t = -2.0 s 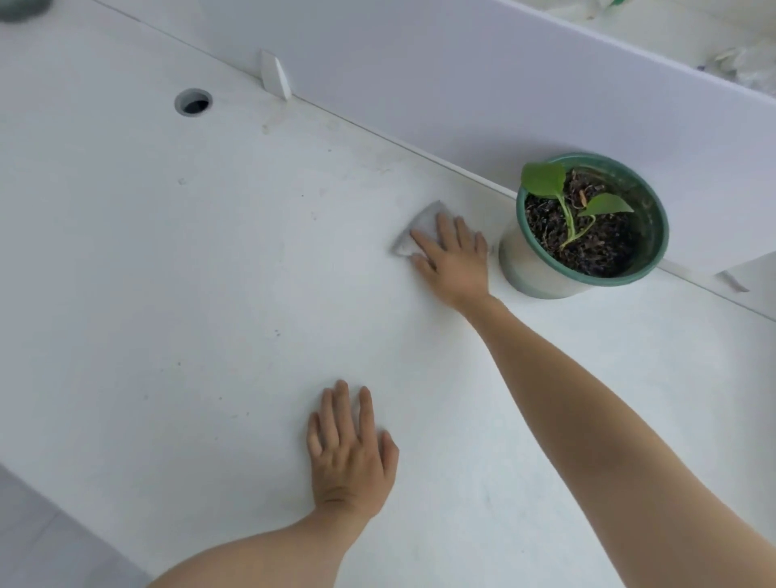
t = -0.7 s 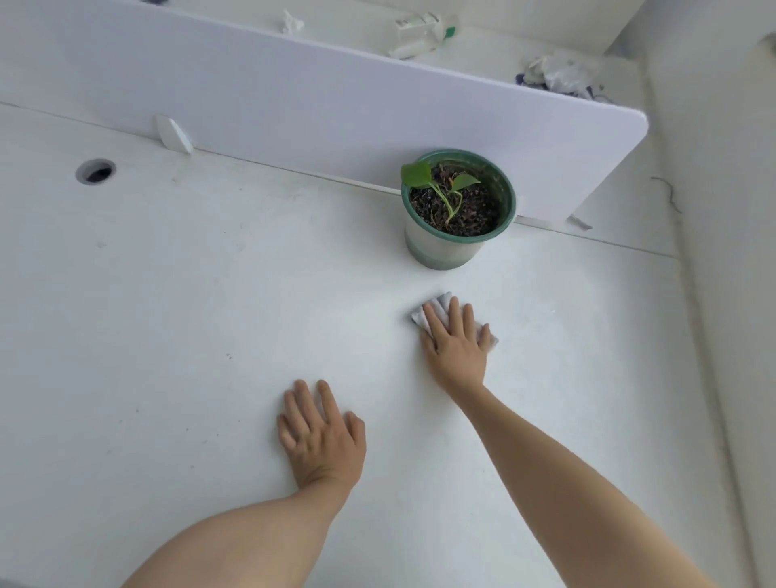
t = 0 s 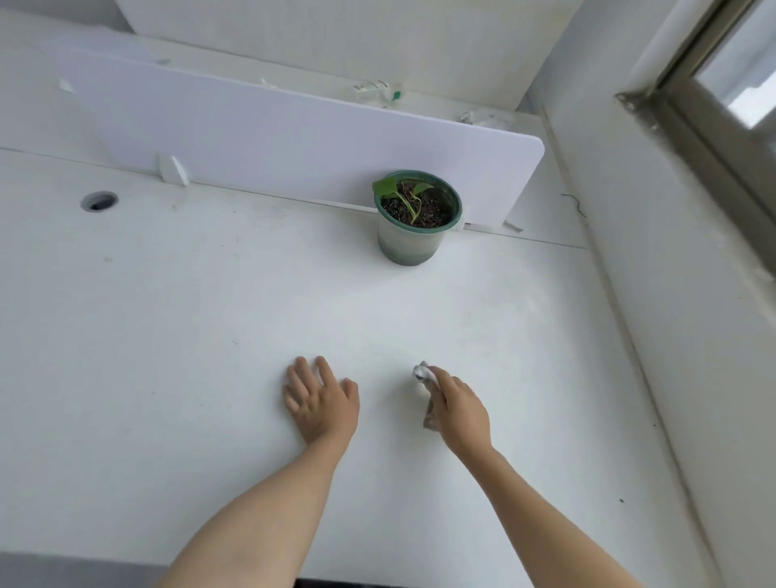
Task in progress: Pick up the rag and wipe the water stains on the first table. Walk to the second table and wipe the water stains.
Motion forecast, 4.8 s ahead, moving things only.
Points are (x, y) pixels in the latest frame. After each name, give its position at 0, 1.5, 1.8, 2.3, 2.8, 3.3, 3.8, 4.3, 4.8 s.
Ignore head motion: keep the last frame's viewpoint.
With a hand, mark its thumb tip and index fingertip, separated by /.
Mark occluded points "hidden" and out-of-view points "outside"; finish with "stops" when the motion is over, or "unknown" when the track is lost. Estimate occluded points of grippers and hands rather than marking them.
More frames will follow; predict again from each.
gray cloth rag: (428, 392) outside outside outside outside outside outside outside outside
left hand: (346, 390)/(330, 379) outside outside outside outside outside outside outside outside
right hand: (431, 376)/(414, 373) outside outside outside outside outside outside outside outside

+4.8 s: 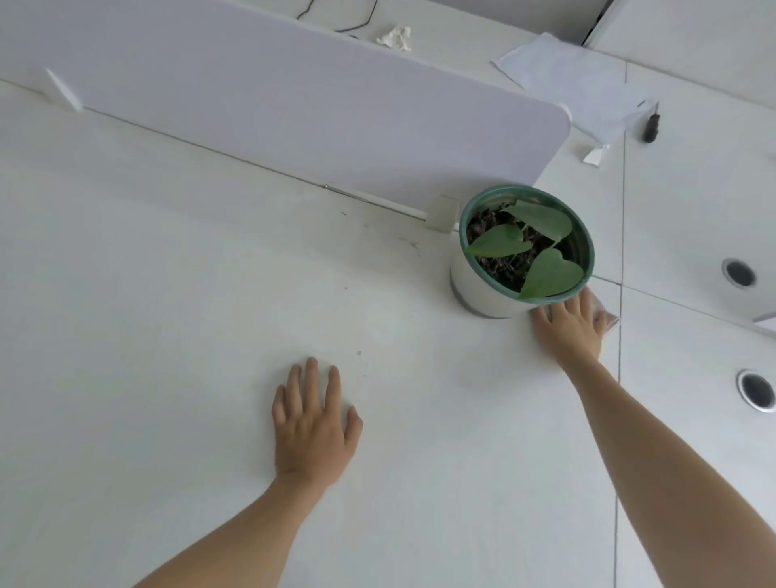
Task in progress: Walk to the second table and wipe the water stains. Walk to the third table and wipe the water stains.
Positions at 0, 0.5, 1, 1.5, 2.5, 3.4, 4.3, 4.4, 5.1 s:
gray cloth rag: (589, 309) (432, 316) (425, 343) (520, 363) outside outside outside outside outside
left hand: (344, 409)/(326, 378) (345, 407)/(326, 374) (345, 406)/(326, 373) (347, 413)/(330, 389) outside outside outside outside outside
right hand: (538, 302)/(550, 278) (404, 331)/(417, 298) (402, 361)/(397, 350) (515, 378)/(518, 353) outside outside outside outside outside

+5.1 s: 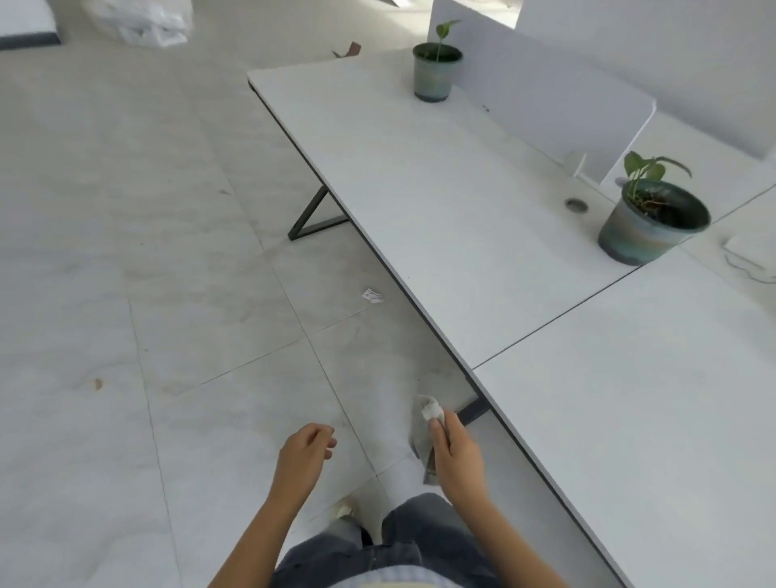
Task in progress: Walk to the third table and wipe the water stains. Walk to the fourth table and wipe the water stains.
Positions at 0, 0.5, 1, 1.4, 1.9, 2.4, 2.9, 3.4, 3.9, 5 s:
gray cloth rag: (427, 430) (461, 307) (586, 290) (678, 266) (668, 288) (568, 222) (596, 263) (615, 273) (552, 269) (365, 293)
left hand: (326, 427)/(336, 433) (381, 321)/(387, 327) (472, 233)/(474, 236) (499, 235)/(486, 238) (499, 235)/(487, 235) (499, 234)/(488, 232) (499, 233)/(491, 229) (500, 234)/(489, 235) (496, 227)/(497, 217) (300, 302)/(309, 303)
right hand: (432, 418)/(428, 437) (473, 294)/(462, 296) (609, 287)/(593, 297) (670, 269)/(684, 271) (648, 277)/(660, 283) (556, 221)/(569, 221) (589, 264)/(588, 261) (597, 267)/(604, 275) (556, 268)/(548, 277) (359, 285)/(357, 289)

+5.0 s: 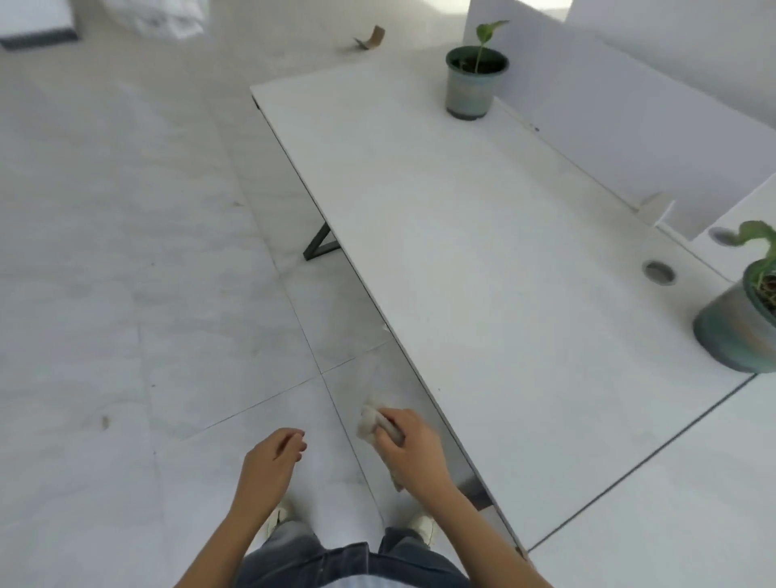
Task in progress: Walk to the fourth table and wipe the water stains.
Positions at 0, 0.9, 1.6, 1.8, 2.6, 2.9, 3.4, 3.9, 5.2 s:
gray cloth rag: (381, 432) (219, 342) (244, 188) (253, 142) (376, 126) (456, 118) (480, 135) (418, 114) (401, 138)
left hand: (296, 436)/(308, 435) (116, 361)/(130, 366) (170, 195)/(177, 198) (192, 124)/(196, 129) (318, 104)/(325, 109) (357, 105)/(358, 113) (361, 114)/(365, 111) (362, 113)/(367, 106) (360, 106)/(366, 114)
right hand: (373, 423)/(370, 420) (209, 334)/(212, 331) (241, 181)/(235, 178) (251, 134)/(245, 129) (378, 115)/(375, 116) (453, 108)/(460, 116) (467, 128)/(486, 130) (404, 103)/(417, 116) (390, 128)/(402, 144)

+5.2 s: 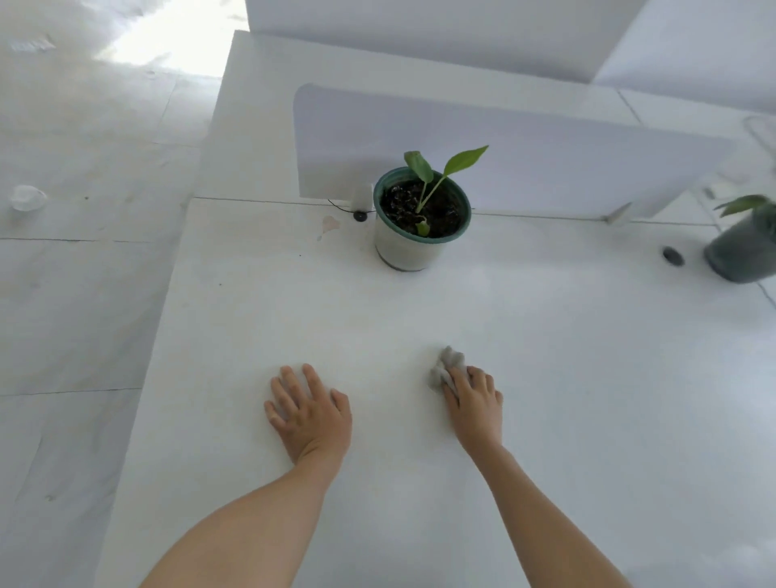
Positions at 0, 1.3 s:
gray cloth rag: (449, 369) (280, 323)
left hand: (335, 397)/(311, 383) (287, 469)/(285, 419)
right hand: (444, 381)/(447, 371) (275, 392)/(274, 353)

